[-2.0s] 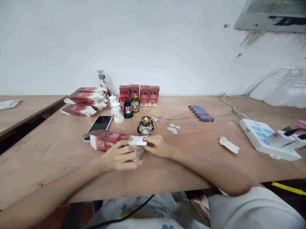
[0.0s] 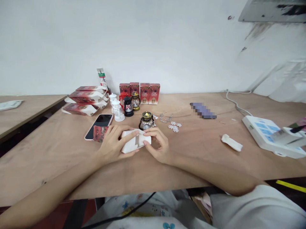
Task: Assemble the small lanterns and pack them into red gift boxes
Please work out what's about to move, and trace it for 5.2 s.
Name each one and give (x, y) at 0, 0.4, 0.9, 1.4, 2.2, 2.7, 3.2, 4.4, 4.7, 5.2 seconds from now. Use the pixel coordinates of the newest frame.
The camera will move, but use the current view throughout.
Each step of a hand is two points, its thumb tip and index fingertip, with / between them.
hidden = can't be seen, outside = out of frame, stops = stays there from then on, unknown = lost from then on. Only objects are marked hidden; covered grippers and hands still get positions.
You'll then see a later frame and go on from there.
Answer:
red gift box: (120, 138) (119, 139) (120, 138) (120, 138) (121, 137) (124, 139) (127, 131) (137, 135) (136, 139) (137, 136)
bronze lantern: (147, 122) (147, 122) (147, 122) (147, 122) (147, 122) (147, 122) (147, 122) (169, 87) (133, 108) (141, 112)
left hand: (137, 146)/(138, 133) (135, 148)/(137, 140) (138, 149)/(139, 141) (139, 149)/(141, 140) (140, 151)/(141, 141) (142, 162)/(139, 156) (129, 135)/(112, 112) (137, 143)/(127, 124) (139, 144)/(129, 124) (139, 143)/(126, 125)
right hand: (145, 141)/(143, 137) (149, 146)/(141, 142) (141, 147)/(142, 142) (140, 146)/(142, 141) (138, 149)/(137, 136) (138, 160)/(131, 137) (136, 153)/(124, 153) (170, 87)/(159, 82) (127, 111)/(127, 99) (133, 119)/(136, 101)

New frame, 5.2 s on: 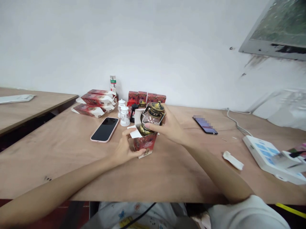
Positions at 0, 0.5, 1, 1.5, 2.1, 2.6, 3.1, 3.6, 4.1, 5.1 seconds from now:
red gift box: (144, 141) (144, 142) (145, 142) (146, 142) (145, 141) (158, 118) (170, 105) stops
bronze lantern: (152, 119) (146, 130) (149, 135) hidden hidden hidden hidden hidden hidden hidden
white lantern: (125, 116) (125, 116) (125, 116) (125, 116) (125, 116) (125, 116) (125, 116) (125, 116) (124, 116) (162, 119)
left hand: (144, 149)/(136, 130) (144, 150)/(132, 122) (144, 150)/(144, 127) (142, 151)/(145, 129) (143, 149)/(136, 123) (142, 156)/(143, 138) (143, 156)/(143, 138) (147, 154)/(147, 137) (149, 149)/(149, 134) (150, 130)/(149, 130)
right hand: (145, 125)/(148, 109) (145, 133)/(152, 128) (151, 128)/(146, 130) (144, 126)/(149, 99) (145, 133)/(133, 126) (158, 121)/(155, 100) (171, 104)/(172, 98) (132, 111)/(117, 109) (122, 114)/(120, 118) (155, 122)/(160, 117)

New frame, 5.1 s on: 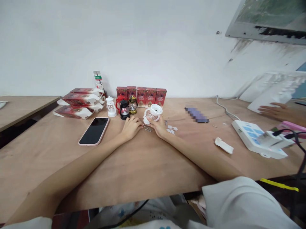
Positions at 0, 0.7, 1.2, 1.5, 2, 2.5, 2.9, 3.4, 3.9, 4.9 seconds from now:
white lantern: (153, 114) (150, 117) (153, 119) (155, 121) (154, 120) (153, 121) (153, 121) (155, 115) (153, 117) (151, 120)
left hand: (143, 127)/(142, 127) (144, 110)/(143, 113) (150, 116)/(148, 118) (152, 119)/(152, 121) (151, 117)/(151, 119) (150, 119)/(149, 120) (151, 118)/(149, 118) (142, 126)/(144, 125) (138, 121)/(140, 122) (144, 112)/(144, 111)
right hand: (147, 118)/(151, 112) (144, 121)/(149, 113) (146, 124)/(150, 111) (147, 125)/(150, 113) (145, 128)/(149, 113) (144, 125)/(152, 112) (145, 125)/(153, 111) (149, 119)/(156, 107) (146, 121)/(153, 109) (144, 125)/(150, 113)

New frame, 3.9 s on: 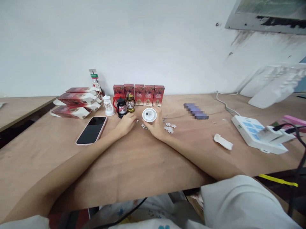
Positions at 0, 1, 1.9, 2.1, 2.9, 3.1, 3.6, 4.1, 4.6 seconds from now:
left hand: (135, 119)/(138, 120) (140, 111)/(140, 110) (135, 123)/(135, 126) unknown

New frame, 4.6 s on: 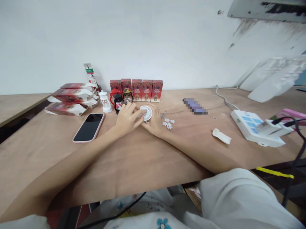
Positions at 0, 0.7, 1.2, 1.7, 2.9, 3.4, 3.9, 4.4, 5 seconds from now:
white lantern: (146, 113) (139, 113) (135, 110) (141, 123) (142, 126) (143, 127) (139, 122) (140, 124) (140, 119)
small white battery cover: hidden hidden (166, 119) (148, 119) (144, 126) (145, 127) (140, 121) (140, 123) hidden
left hand: (143, 115)/(145, 112) (139, 121)/(136, 111) (138, 117)/(132, 108) (143, 127)/(142, 118) (142, 128)/(141, 119) (144, 128)/(142, 120) (140, 125)/(137, 117) (141, 127)/(139, 119) (142, 122)/(133, 109)
right hand: (140, 118)/(144, 106) (150, 119)/(149, 111) (165, 121)/(165, 121) (149, 123)/(147, 117) (144, 129)/(146, 128) (144, 128)/(146, 128) (142, 134)/(138, 122) (143, 131)/(138, 123) (144, 132)/(141, 132)

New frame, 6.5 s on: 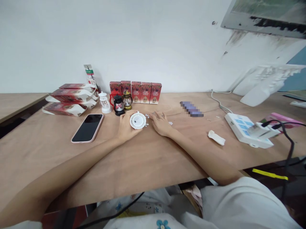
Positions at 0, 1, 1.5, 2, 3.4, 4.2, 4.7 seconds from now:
white lantern: (138, 121) (139, 121) (139, 123) (141, 122) (143, 125) (143, 128) (142, 122)
small white battery cover: (138, 120) (139, 119) (140, 122) (143, 121) hidden hidden (145, 122)
left hand: (142, 125)/(138, 114) (140, 126)/(138, 114) (139, 126)/(136, 115) (141, 126)/(141, 118) (142, 130)/(142, 121) (144, 132)/(143, 124) (143, 127)/(140, 118)
right hand: (153, 122)/(148, 115) (152, 123)/(151, 124) (152, 119)/(150, 120) (150, 125)/(144, 121) (151, 123)/(147, 124) (149, 124)/(149, 126) (157, 120)/(156, 121)

